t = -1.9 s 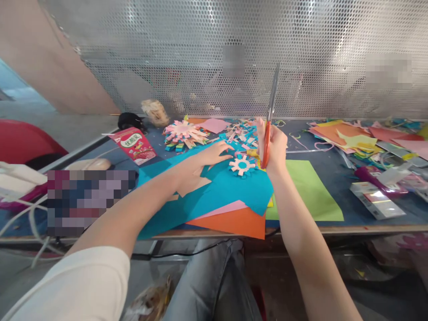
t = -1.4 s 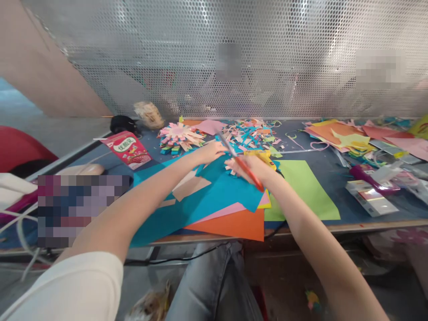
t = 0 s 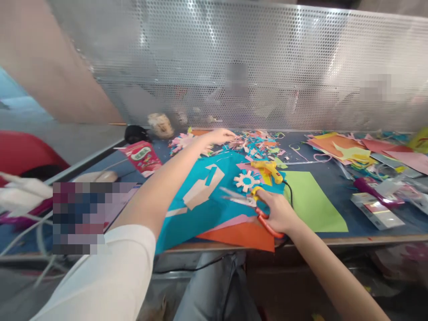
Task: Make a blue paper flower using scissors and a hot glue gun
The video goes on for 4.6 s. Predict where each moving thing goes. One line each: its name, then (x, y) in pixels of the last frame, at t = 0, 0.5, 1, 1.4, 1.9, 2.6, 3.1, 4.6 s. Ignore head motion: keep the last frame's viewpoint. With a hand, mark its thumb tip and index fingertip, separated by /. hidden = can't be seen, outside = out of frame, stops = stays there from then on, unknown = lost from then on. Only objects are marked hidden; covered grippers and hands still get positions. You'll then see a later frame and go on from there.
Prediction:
red and yellow scissors: (255, 202) (257, 171) (239, 162) (236, 165) (236, 166) (235, 161) (232, 170) (228, 175)
large blue paper sheet: (221, 198) (221, 198) (221, 198) (217, 202) (214, 201) (210, 201) (203, 201) (203, 205)
left hand: (233, 140)/(233, 141) (215, 177)/(211, 168) (213, 175)/(213, 167) (218, 176)/(221, 173) (203, 157)/(200, 156) (216, 170)/(215, 170) (198, 155)/(197, 158) (195, 154)/(198, 156)
right hand: (243, 221)/(252, 207) (244, 171)/(250, 190) (227, 164)/(241, 175) (226, 168)/(240, 175) (223, 170)/(239, 172) (216, 173)/(229, 168) (218, 176)/(233, 178) (216, 181)/(233, 189)

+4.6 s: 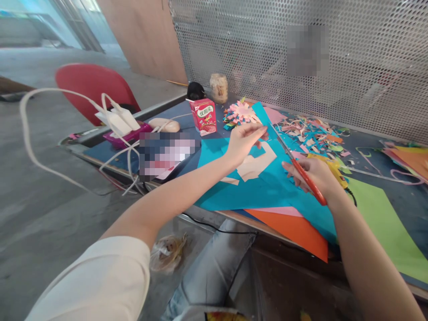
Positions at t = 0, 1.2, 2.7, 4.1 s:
red and yellow scissors: (294, 161) (296, 165) (295, 165) (314, 153)
left hand: (267, 128)/(267, 131) (272, 135)/(270, 141) (273, 130)/(266, 141) (271, 166)/(265, 165)
right hand: (280, 164)/(292, 179) (279, 165)/(291, 179) (277, 164)/(288, 179) (297, 150)/(308, 166)

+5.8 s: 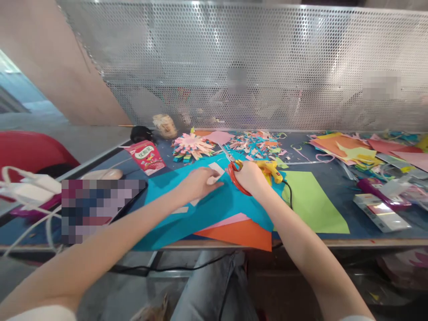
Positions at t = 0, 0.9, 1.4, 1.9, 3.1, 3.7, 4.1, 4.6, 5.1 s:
red and yellow scissors: (233, 168) (212, 180) (204, 201) stops
yellow hot glue gun: (270, 169) (270, 169) (264, 168) (268, 167) (253, 151) stops
small blue paper strip: hidden (183, 165) (211, 161) (227, 167) (220, 161) stops
left hand: (222, 179)/(221, 174) (184, 177)/(185, 164) (212, 164)/(213, 162) (223, 171)/(226, 171) (220, 166)/(221, 165) (221, 164)/(219, 166) stops
right hand: (228, 167)/(237, 173) (214, 180)/(220, 181) (260, 160)/(276, 160) (260, 169)/(273, 168) (248, 161)/(261, 156) (248, 166)/(259, 152) stops

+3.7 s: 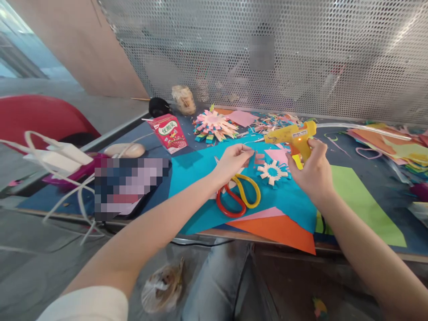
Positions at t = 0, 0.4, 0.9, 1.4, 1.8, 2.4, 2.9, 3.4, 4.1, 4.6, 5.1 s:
yellow hot glue gun: (294, 137) (293, 137) (294, 137) (295, 137) (292, 139) (292, 155) (289, 152) stops
blue and pale pink paper flower: (272, 172) (272, 172) (272, 172) (272, 172) (272, 172) (272, 172) (274, 174) (281, 165) (287, 165) (286, 166) (283, 165)
small blue paper strip: (253, 145) (253, 146) (253, 146) (253, 145) (253, 145) (253, 150) (259, 157) (265, 158) (269, 157) stops
left hand: (255, 150)/(253, 152) (254, 150)/(252, 152) (254, 150)/(253, 152) (255, 149)/(252, 151) (256, 148)/(252, 148) (252, 150)/(251, 150) (261, 159)/(256, 160) (267, 165)/(264, 164) (268, 165)/(266, 163) (263, 162)/(265, 156) (264, 162)/(266, 160)
right hand: (287, 156)/(303, 141) (287, 156)/(301, 143) (288, 155)/(301, 143) (289, 155)/(301, 142) (289, 156)/(299, 144) (286, 156)/(296, 151) (275, 175)/(281, 164) (287, 155)/(291, 150) (283, 159)/(291, 152) (287, 161)/(292, 157) (286, 163)/(292, 156)

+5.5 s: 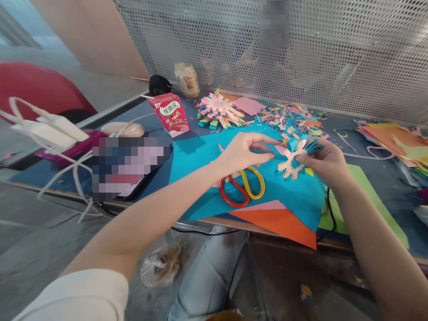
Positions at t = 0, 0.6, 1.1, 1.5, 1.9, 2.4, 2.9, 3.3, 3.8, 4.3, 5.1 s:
blue and pale pink paper flower: (295, 159) (298, 156) (302, 160) (297, 170) (296, 172) (295, 172) (308, 142) (293, 149) (286, 156) (291, 150) (267, 129)
left hand: (276, 157)/(280, 146) (276, 132)/(280, 136) (281, 156)/(280, 151) (282, 166)/(277, 157) (283, 172)/(277, 164) (282, 174)/(278, 168) (257, 132)/(262, 121) (279, 150)/(276, 136) (279, 152)/(273, 138) (271, 128)/(268, 133) (265, 139)/(251, 140)
right hand: (294, 158)/(301, 149) (293, 156)/(304, 148) (305, 180)/(292, 188) (291, 188)/(282, 199) (287, 191)/(286, 196) (287, 192)/(283, 196) (311, 141)/(318, 140) (295, 149)/(302, 147) (287, 154)/(292, 151) (292, 154)/(299, 150) (295, 153)/(312, 153)

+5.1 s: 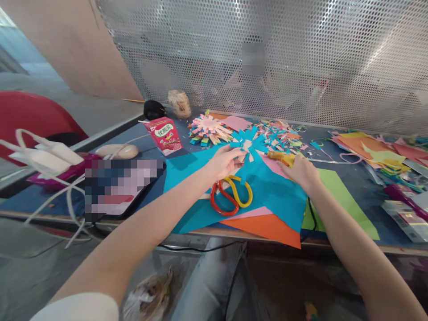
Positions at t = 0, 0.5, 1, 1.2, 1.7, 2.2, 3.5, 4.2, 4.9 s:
yellow hot glue gun: (284, 160) (294, 142) (278, 143) (277, 144) (276, 144) (275, 145) (284, 160) (279, 163) (279, 163)
blue and pale pink paper flower: (247, 144) (244, 143) (242, 146) (242, 146) (240, 145) (238, 144) (241, 144) (252, 151) (259, 154)
left hand: (248, 152)/(236, 154) (244, 149)/(236, 149) (242, 149)/(236, 150) (243, 149)/(236, 150) (240, 148)/(234, 148) (239, 146)/(233, 148) (238, 147)/(234, 149) (251, 154)/(248, 155) (259, 158)/(247, 163)
right hand: (278, 162)/(294, 162) (290, 153)/(299, 149) (280, 158)/(284, 145) (279, 158)/(283, 145) (281, 158)/(283, 145) (283, 159)/(282, 146) (281, 160)/(289, 151) (262, 172)/(262, 173) (263, 170)/(265, 172)

